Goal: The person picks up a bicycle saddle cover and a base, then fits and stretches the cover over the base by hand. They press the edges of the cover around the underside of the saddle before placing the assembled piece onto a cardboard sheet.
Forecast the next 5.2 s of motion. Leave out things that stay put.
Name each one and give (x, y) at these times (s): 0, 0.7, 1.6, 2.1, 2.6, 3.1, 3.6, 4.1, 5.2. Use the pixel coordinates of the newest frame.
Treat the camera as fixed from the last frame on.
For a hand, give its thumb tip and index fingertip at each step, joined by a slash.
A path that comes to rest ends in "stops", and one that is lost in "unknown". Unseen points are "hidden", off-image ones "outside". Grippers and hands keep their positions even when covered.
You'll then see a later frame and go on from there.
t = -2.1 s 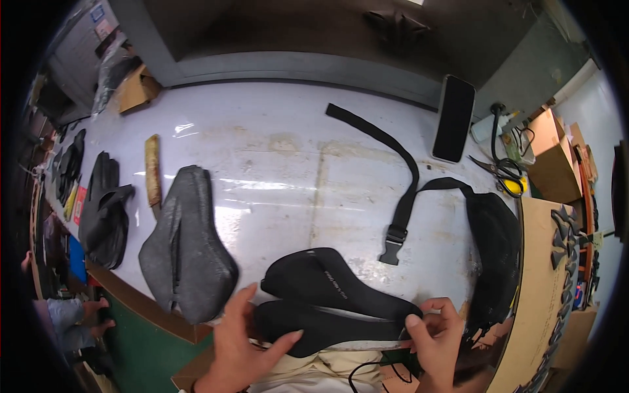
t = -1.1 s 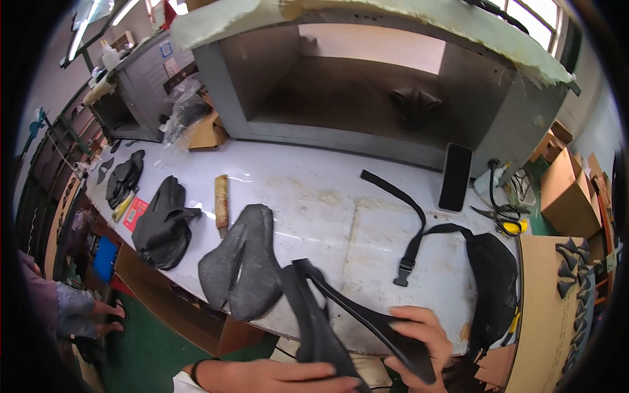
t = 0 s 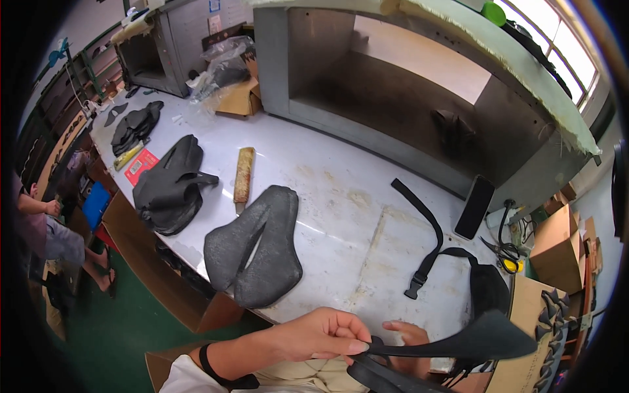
black bicycle saddle cover with padding: (432, 359) (455, 370) (450, 374) (445, 366) (448, 369) (438, 357) (404, 357) (411, 361) (383, 368)
left hand: (359, 346)/(367, 344) (368, 367)/(376, 363) (373, 374)/(366, 375) (368, 377)/(396, 358) (367, 375)/(391, 365) (369, 381)/(394, 362) (383, 348)/(383, 308) (379, 344)/(376, 306) (360, 368)/(380, 331)
right hand: (391, 338)/(409, 326) (376, 376)/(392, 365) (387, 389)/(387, 382) (375, 391)/(368, 391) (403, 372)/(392, 371) (402, 360)/(387, 360) (387, 365)/(379, 360) (387, 368)/(386, 359) (379, 378)/(392, 370)

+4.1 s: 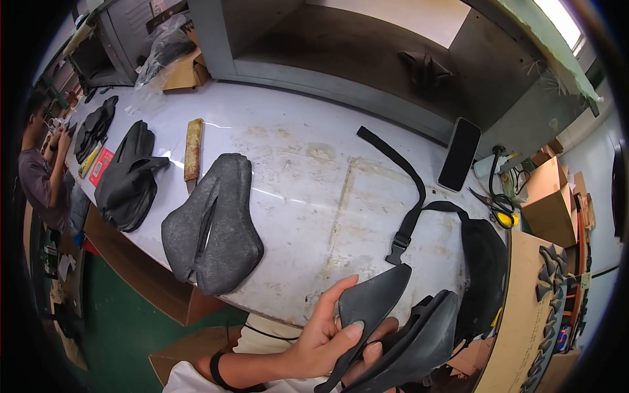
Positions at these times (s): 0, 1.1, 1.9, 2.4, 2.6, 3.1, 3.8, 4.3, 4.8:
black bicycle saddle cover with padding: (398, 344) (365, 355) (364, 357) (334, 372) (349, 373) (356, 386) (380, 357) (373, 318) (365, 339)
left hand: (356, 327)/(349, 280) (337, 357)/(357, 311) (331, 357)/(359, 312) (338, 372)/(382, 317) (338, 378)/(379, 338) (353, 392)/(373, 364) (354, 367)/(380, 315) (354, 355)/(327, 267) (223, 371)/(274, 348)
right hand: (372, 351)/(370, 340) (361, 366)/(377, 356) (382, 359)/(392, 358) (347, 376)/(360, 371) (371, 376)/(376, 363) outside/(377, 386) (363, 354)/(400, 312) (392, 359)/(382, 352) (372, 337)/(375, 324)

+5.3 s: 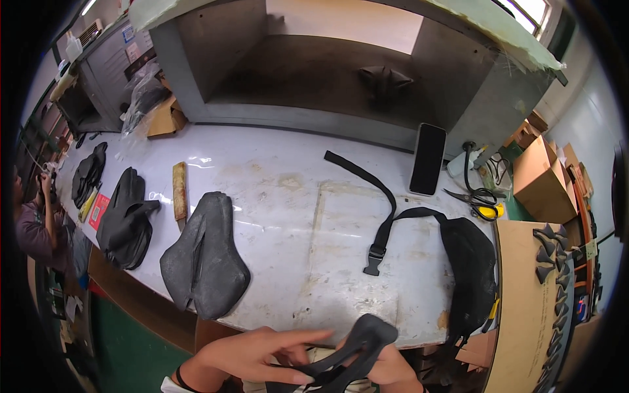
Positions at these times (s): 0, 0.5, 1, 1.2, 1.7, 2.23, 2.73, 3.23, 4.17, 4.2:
black bicycle saddle cover with padding: (339, 365) (346, 372) (344, 369) (340, 378) (347, 381) (349, 373) (349, 370) (355, 372) (354, 367) (353, 367)
left hand: (307, 372)/(327, 325) (331, 376)/(359, 340) (323, 375)/(351, 349) (328, 373)/(353, 351) (330, 375)/(357, 356) (327, 377)/(354, 347) (329, 378)/(352, 345) (334, 384)/(357, 352) (330, 383)/(357, 353) (329, 383)/(356, 353)
right hand: (343, 359)/(341, 345) (361, 352)/(361, 348) (353, 348)/(355, 346) (358, 360)/(357, 356) (358, 366)/(354, 360) (368, 364)/(365, 358) (338, 376)/(344, 362) (344, 372)/(350, 364) (340, 384)/(322, 375) (337, 386)/(318, 376)

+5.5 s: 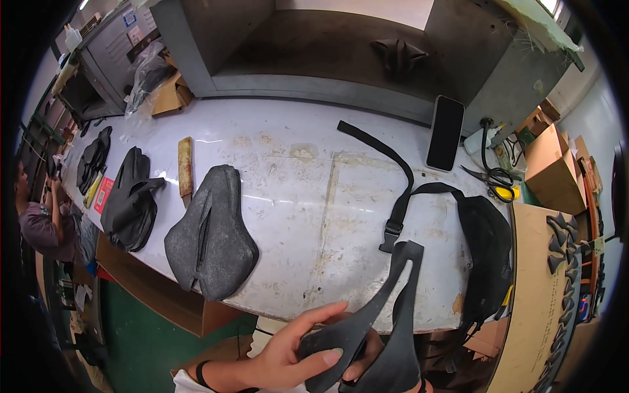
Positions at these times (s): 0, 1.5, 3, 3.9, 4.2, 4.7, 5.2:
black bicycle saddle cover with padding: (374, 339) (340, 277) (326, 268) (347, 330) (342, 325) (337, 316) (336, 321)
left hand: (336, 348)/(340, 299) (316, 317)/(291, 283) (315, 302)/(292, 266) (320, 362)/(317, 304) (295, 371)/(294, 325) (297, 364)/(297, 335) (295, 355)/(286, 317)
right hand: (342, 372)/(329, 308) (354, 341)/(350, 375) outside/(319, 331) (441, 344)/(384, 342) (403, 343)/(375, 323) (369, 374)/(365, 343) (346, 373)/(347, 357)

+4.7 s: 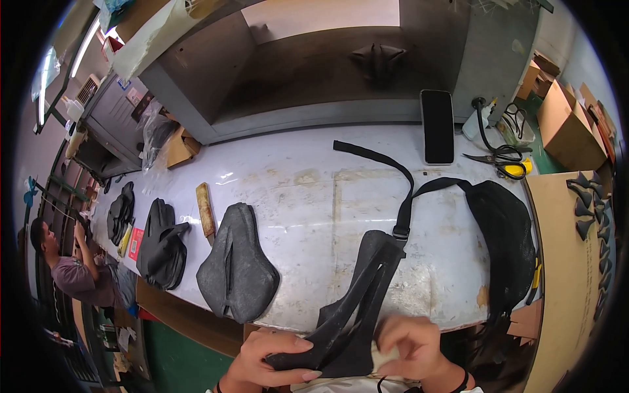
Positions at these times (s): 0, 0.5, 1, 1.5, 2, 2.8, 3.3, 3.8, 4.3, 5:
black bicycle saddle cover with padding: (346, 324) (347, 329) (339, 321) (311, 324) (357, 340) (310, 336) (308, 342) (324, 337) (347, 338) (360, 352)
left hand: (315, 371)/(308, 344) (315, 364)/(297, 328) (307, 329)/(295, 302) (333, 344)/(334, 311) (355, 353)/(340, 315) (347, 359)/(354, 310) (356, 372)/(360, 338) (348, 364)/(354, 343) (351, 359)/(353, 342) (358, 383)/(358, 374)
right hand: (383, 377)/(378, 347) (362, 377)/(361, 361) (352, 364)/(356, 351) (342, 337)/(350, 330) (354, 329)/(357, 326) (355, 329)/(355, 334) (347, 336)/(351, 342) (357, 355)/(345, 358) (369, 335)/(373, 322) (371, 363)/(367, 348)

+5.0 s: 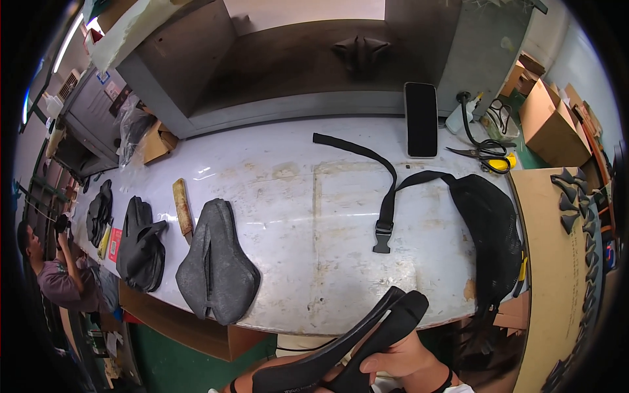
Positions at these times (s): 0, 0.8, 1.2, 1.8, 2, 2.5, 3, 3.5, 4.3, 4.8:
black bicycle saddle cover with padding: (349, 352) (331, 335) (285, 334) (282, 342) (313, 347) (305, 370) (310, 366) (303, 351) (311, 325) (250, 313)
left hand: (349, 383)/(348, 373) (328, 336)/(329, 327) (291, 312)/(298, 301) (286, 312)/(341, 316) (313, 316)/(334, 297) (320, 356)/(350, 313) (330, 353)/(331, 342) (314, 334)/(324, 335) (303, 343)/(339, 340) (291, 326)/(289, 302)
right hand: (362, 363)/(356, 348) (358, 360)/(341, 363) (341, 341)/(343, 341) (348, 346)/(355, 354) (379, 314)/(354, 324) (344, 329)/(353, 335) (345, 324)/(354, 332) (345, 316)/(345, 330) (355, 364)/(349, 358) (332, 347)/(341, 331)

